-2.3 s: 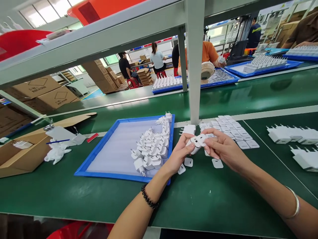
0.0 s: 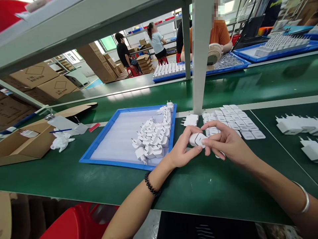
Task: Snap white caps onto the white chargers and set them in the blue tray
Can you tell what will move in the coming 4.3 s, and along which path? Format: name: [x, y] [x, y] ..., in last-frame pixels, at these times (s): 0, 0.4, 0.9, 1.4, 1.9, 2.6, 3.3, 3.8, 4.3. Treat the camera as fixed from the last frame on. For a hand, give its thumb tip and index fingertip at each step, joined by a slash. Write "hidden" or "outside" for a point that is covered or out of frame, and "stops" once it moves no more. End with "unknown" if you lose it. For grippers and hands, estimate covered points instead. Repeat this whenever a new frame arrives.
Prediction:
white charger: [195, 139] [195, 141] [194, 145] [192, 146] [192, 149] [195, 147] hidden hidden hidden
white square cap: [201, 140] [200, 141] [197, 146] [194, 147] [194, 151] [197, 148] hidden hidden hidden
left hand: [204, 147]/[202, 137] [204, 146]/[204, 141] [199, 141]/[201, 146] [207, 157]/[199, 145] [198, 143]/[194, 146] [196, 135]/[198, 144] [205, 143]/[197, 150] [182, 108]/[176, 116] [168, 113]/[165, 113]
right hand: [201, 139]/[201, 132] [199, 142]/[202, 135] [196, 155]/[206, 148] [199, 156]/[206, 148] [197, 157]/[204, 149] [196, 146]/[202, 143] [191, 155]/[201, 147] [212, 128]/[206, 129] [209, 129]/[210, 130]

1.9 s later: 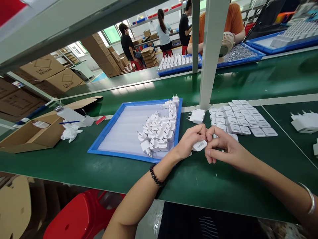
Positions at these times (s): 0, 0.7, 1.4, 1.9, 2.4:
left hand: [205, 137]/[201, 140] [202, 129]/[205, 138] [213, 137]/[203, 144] [189, 101]/[182, 110] [173, 106]/[169, 107]
right hand: [204, 151]/[211, 144] [203, 140]/[209, 138] [197, 149]/[207, 142] [221, 122]/[214, 123] [217, 123]/[218, 124]

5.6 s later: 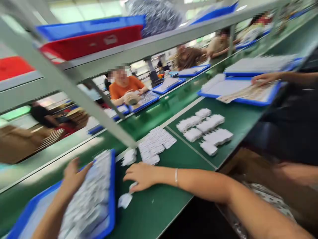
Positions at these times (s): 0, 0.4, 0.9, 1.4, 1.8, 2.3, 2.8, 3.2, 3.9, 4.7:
white charger: [128, 159] [128, 159] [133, 166] [111, 177] [105, 187] [118, 185] [117, 184] [117, 185] stops
white square cap: [133, 187] [133, 187] [133, 187] [137, 193] [132, 185] [125, 174] [120, 180] [119, 182] stops
right hand: [127, 195]/[124, 183] [134, 199]/[127, 194] [135, 197]/[135, 193] [139, 196]/[138, 196] [127, 174]/[125, 175] [123, 176]/[128, 170] [120, 178]/[121, 175] [119, 181]/[121, 178] [120, 181]/[121, 178] [120, 183]/[124, 178]

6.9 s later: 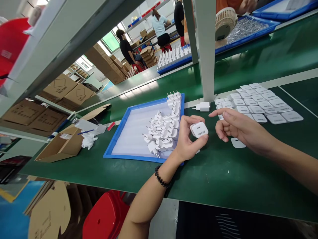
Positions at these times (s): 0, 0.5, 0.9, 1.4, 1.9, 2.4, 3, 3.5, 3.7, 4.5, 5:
white charger: [198, 130] [194, 132] [196, 125] [192, 125] hidden hidden hidden hidden hidden hidden hidden
white square cap: [200, 129] [196, 130] [197, 123] [193, 122] hidden hidden hidden hidden hidden hidden hidden
white charger: [204, 107] [204, 107] [204, 107] [204, 107] [204, 107] [204, 107] [206, 109] [210, 124] [204, 128] [202, 134] [201, 136]
white square cap: hidden [195, 151] [195, 151] [195, 151] [196, 148] [199, 142] [212, 132] [253, 101] [231, 108] [207, 135] [206, 137]
left hand: [210, 136]/[198, 126] [206, 129]/[195, 130] [200, 127]/[198, 122] [190, 116]/[197, 121] [162, 105]/[155, 100] [170, 104]/[168, 102] [203, 115]/[205, 107] [222, 126]/[208, 122] [222, 131]/[201, 123] [218, 139]/[213, 126] [216, 139]/[211, 127]
right hand: [220, 112]/[211, 117] [217, 113]/[209, 120] [215, 114]/[209, 122] [201, 142]/[198, 143] [193, 147]/[197, 149] [195, 141]/[200, 144] [207, 131]/[197, 131] [232, 101]/[235, 104] [222, 108]/[225, 109] [217, 127]/[216, 122] [216, 128]/[214, 123]

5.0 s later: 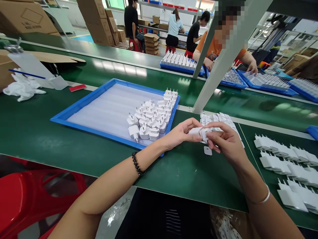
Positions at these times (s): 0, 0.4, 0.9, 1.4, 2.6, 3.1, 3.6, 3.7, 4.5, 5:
white charger: [196, 133] [196, 134] [196, 134] [196, 134] [194, 136] [195, 139] [194, 139] [193, 140] [191, 142] [192, 139]
white square cap: [204, 134] [205, 136] [205, 135] [205, 135] [201, 138] [202, 140] [199, 140] [196, 141] [191, 145] [194, 139]
left hand: [206, 140]/[202, 130] [207, 141]/[203, 132] [206, 140]/[203, 131] [206, 140]/[203, 131] [206, 147]/[203, 136] [207, 147]/[206, 139] [205, 152]/[205, 140] [203, 154]/[202, 141] [204, 139]/[193, 139] [198, 131]/[193, 134]
right hand: [206, 133]/[204, 129] [206, 135]/[204, 131] [207, 133]/[204, 130] [206, 133]/[203, 130] [200, 138]/[206, 131] [199, 140]/[210, 136] [197, 141]/[207, 139] [195, 143]/[203, 140] [205, 129]/[202, 137] [190, 145]/[190, 134]

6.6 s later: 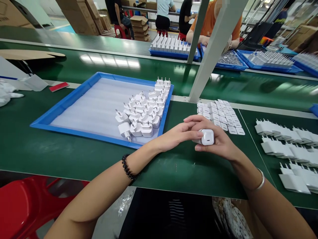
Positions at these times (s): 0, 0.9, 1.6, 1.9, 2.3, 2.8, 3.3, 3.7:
white charger: [204, 137] [204, 138] [203, 139] [205, 133] stops
white square cap: [207, 137] [207, 139] [206, 139] [207, 134] [205, 133] stops
left hand: [207, 135]/[210, 133] [209, 149]/[208, 135] [207, 146]/[206, 131] [210, 145]/[207, 125] [208, 140]/[206, 129] [207, 139]/[204, 127] stops
right hand: [193, 149]/[193, 138] [193, 151]/[194, 143] [194, 146]/[193, 140] [199, 135]/[197, 126] [200, 134]/[198, 125] [201, 133]/[197, 124] [204, 132]/[200, 123] [206, 131]/[200, 123]

